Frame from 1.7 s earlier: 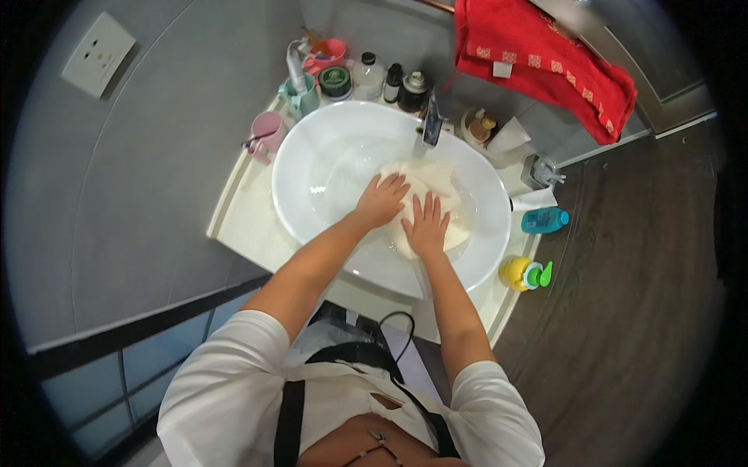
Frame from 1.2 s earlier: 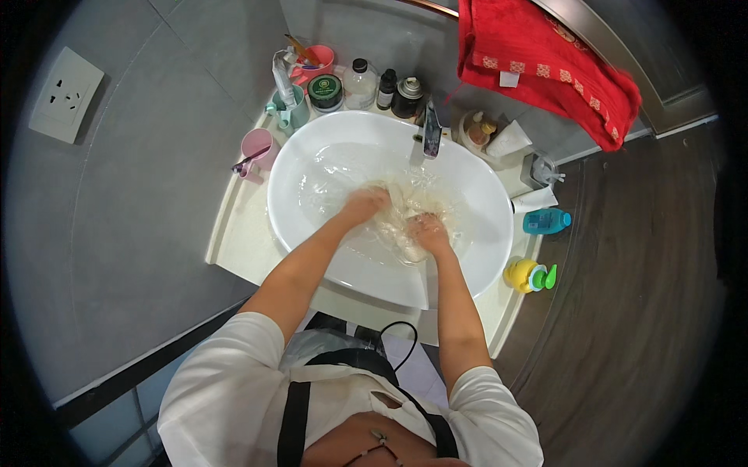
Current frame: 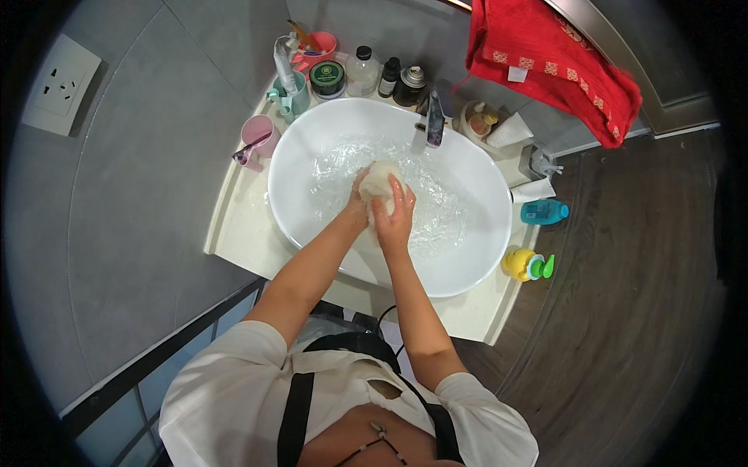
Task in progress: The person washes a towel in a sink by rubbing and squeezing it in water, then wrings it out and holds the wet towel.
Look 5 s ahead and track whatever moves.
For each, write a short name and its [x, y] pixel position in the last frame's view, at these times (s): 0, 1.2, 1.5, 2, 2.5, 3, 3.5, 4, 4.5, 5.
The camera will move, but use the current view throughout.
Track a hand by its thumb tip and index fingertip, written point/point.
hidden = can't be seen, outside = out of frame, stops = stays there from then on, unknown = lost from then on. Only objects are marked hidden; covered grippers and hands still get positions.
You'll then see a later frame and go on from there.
cream white towel: [378, 184] [401, 204] [397, 206] [419, 171] [399, 185] [385, 194] [392, 202] [422, 189] [423, 191] [393, 196]
left hand: [370, 166]/[388, 168] [402, 207]/[394, 195] [351, 162]/[344, 157] [306, 88]/[315, 75] [321, 114]/[327, 105] [351, 193]/[347, 185] [374, 208]/[376, 205] [365, 119]/[362, 115] [355, 111]/[347, 98] [340, 158]/[340, 158]
right hand: [375, 200]/[393, 178] [406, 218]/[421, 195] [443, 229]/[450, 222] [520, 197]/[529, 188] [483, 197]/[491, 190] [438, 209]/[438, 195] [424, 188]/[427, 196] [535, 171]/[528, 170] [542, 181]/[534, 186] [436, 214]/[454, 182]

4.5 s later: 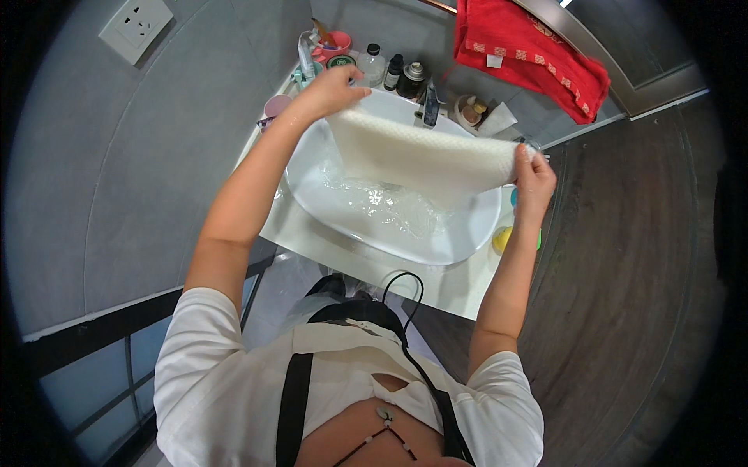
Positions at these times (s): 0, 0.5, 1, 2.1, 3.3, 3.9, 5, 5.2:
cream white towel: [418, 155] [393, 176] [378, 174] [399, 157] [392, 175] [391, 178] [393, 178] [402, 173]
left hand: [365, 90]/[358, 81] [348, 139]/[348, 141] [339, 166]/[346, 164] [389, 125]/[399, 130] [373, 153]/[370, 147] [369, 161]/[368, 158] [385, 151]/[391, 160] [379, 144]/[377, 149]
right hand: [519, 148]/[514, 156] [432, 195]/[448, 166] [405, 209]/[409, 186] [398, 176]/[404, 156] [421, 184]/[431, 170] [410, 204]/[405, 186] [401, 176]/[408, 160] [426, 190]/[430, 164]

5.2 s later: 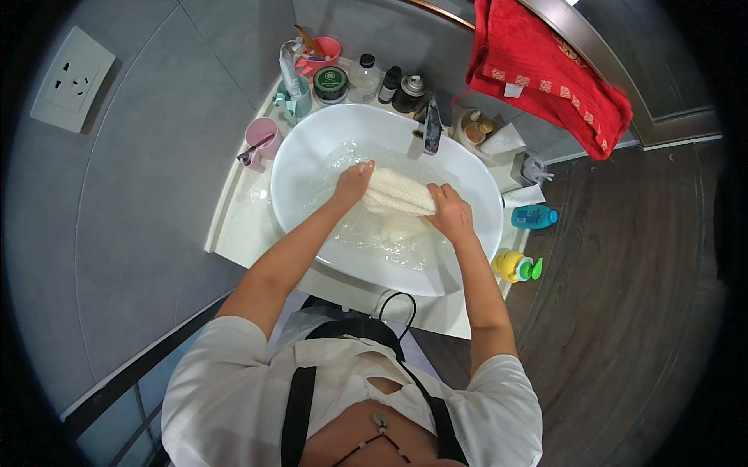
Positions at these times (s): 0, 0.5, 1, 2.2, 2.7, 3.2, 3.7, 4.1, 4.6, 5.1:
cream white towel: [399, 196] [375, 185] [367, 190] [362, 162] [369, 196] [376, 200] [387, 206] [382, 203] [382, 204] [405, 194]
left hand: [373, 165]/[370, 168] [344, 186]/[340, 167] [349, 182]/[348, 178] [380, 161]/[377, 157] [404, 220]/[406, 209] [361, 204]/[356, 193] [334, 177]/[331, 178] [349, 195]/[348, 197] [352, 181]/[355, 182] [361, 166]/[391, 165]
right hand: [424, 215]/[429, 188] [398, 227]/[406, 191] [379, 209]/[390, 181] [440, 216]/[437, 211] [438, 214]/[434, 210] [394, 214]/[407, 204] [445, 216]/[457, 209] [389, 235]/[412, 200] [399, 207]/[391, 193] [436, 179]/[431, 161]

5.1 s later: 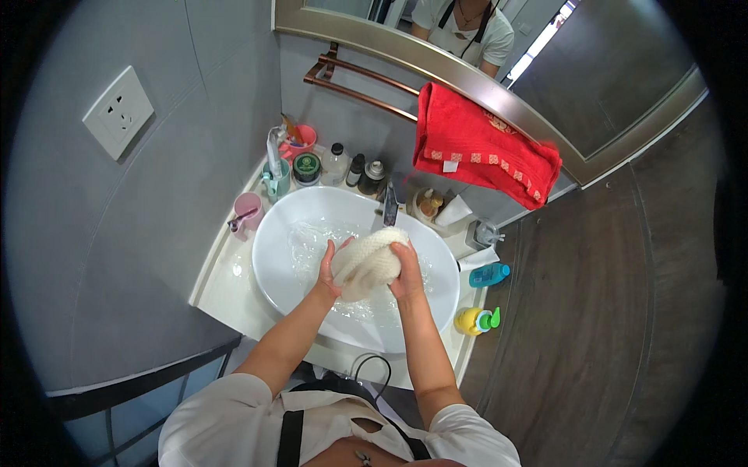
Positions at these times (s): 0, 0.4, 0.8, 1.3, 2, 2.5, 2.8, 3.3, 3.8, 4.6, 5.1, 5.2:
cream white towel: [367, 263] [352, 258] [361, 266] [367, 268] [380, 271] [356, 270] [350, 269] [355, 284] [369, 271] [354, 283] [361, 274] [362, 264]
left hand: [330, 240]/[356, 240] [350, 229]/[361, 237] [359, 240]/[365, 247] [307, 235]/[318, 240] [317, 228]/[316, 216] [333, 295]/[332, 296] [337, 284]/[339, 284] [342, 286]/[341, 290] [318, 229]/[316, 224] [326, 256]/[325, 244] [312, 235]/[313, 228] [311, 224]/[312, 217]
right hand: [391, 246]/[387, 233] [349, 266]/[362, 253] [379, 247]/[380, 251] [435, 264]/[428, 261] [467, 253]/[466, 246] [390, 259]/[384, 245] [363, 264]/[365, 257] [384, 277]/[380, 272] [441, 254]/[447, 252] [399, 290]/[395, 284] [423, 270]/[429, 261] [435, 268]/[444, 258]

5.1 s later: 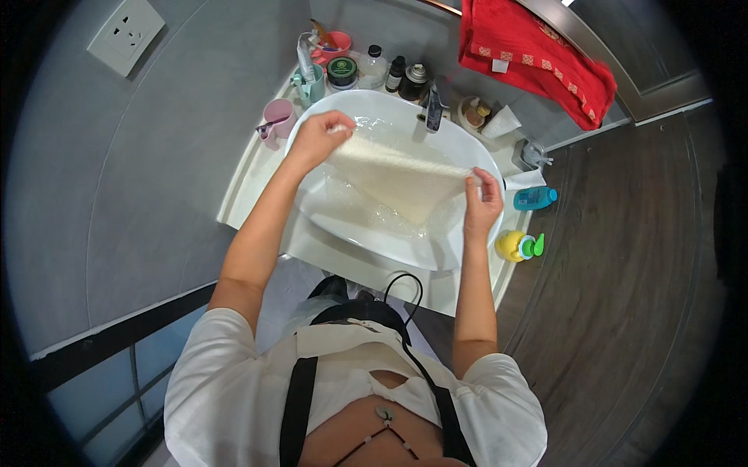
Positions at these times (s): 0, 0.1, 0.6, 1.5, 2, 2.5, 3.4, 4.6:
cream white towel: [403, 179] [404, 164] [397, 180] [374, 186] [386, 186] [396, 183] [386, 180] [394, 195]
left hand: [350, 135]/[352, 128] [348, 121]/[350, 114] [354, 138]/[355, 133] [344, 179]/[339, 176] [372, 150]/[389, 157] [391, 168]/[395, 165] [354, 166]/[356, 165] [390, 183]/[393, 182]
right hand: [470, 180]/[477, 171] [484, 176]/[493, 166] [467, 197]/[473, 185] [403, 213]/[413, 188] [385, 197]/[383, 168] [404, 168]/[412, 162] [404, 211]/[408, 177] [406, 186]/[408, 176]

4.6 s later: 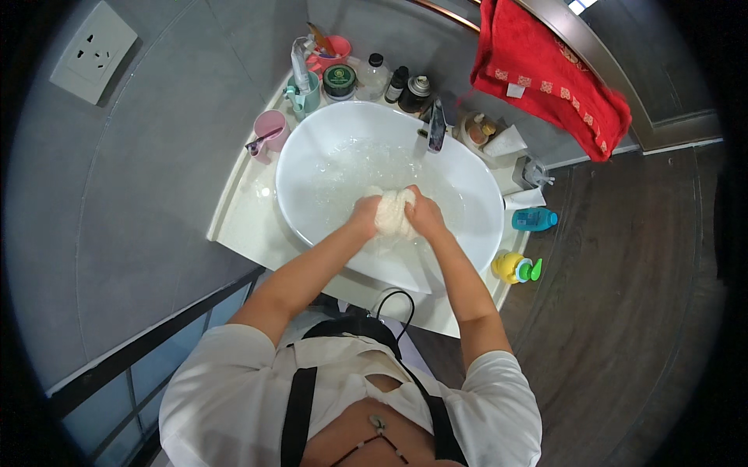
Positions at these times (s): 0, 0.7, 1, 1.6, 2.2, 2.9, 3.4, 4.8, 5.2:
cream white towel: [393, 212] [377, 202] [385, 201] [378, 197] [375, 163] [377, 184] [374, 191] [384, 182] [403, 208]
left hand: [389, 199]/[392, 198] [351, 186]/[356, 186] [366, 169]/[386, 174] [378, 169]/[383, 173] [376, 146]/[375, 142] [379, 199]/[381, 191] [352, 187]/[351, 182] [400, 162]/[412, 169] [392, 184]/[397, 192]
right hand: [405, 204]/[408, 193] [397, 225]/[400, 197] [390, 212]/[391, 179] [382, 189]/[387, 184] [450, 191]/[449, 186] [397, 218]/[404, 193] [400, 215]/[393, 198] [378, 190]/[384, 186] [434, 186]/[435, 189]

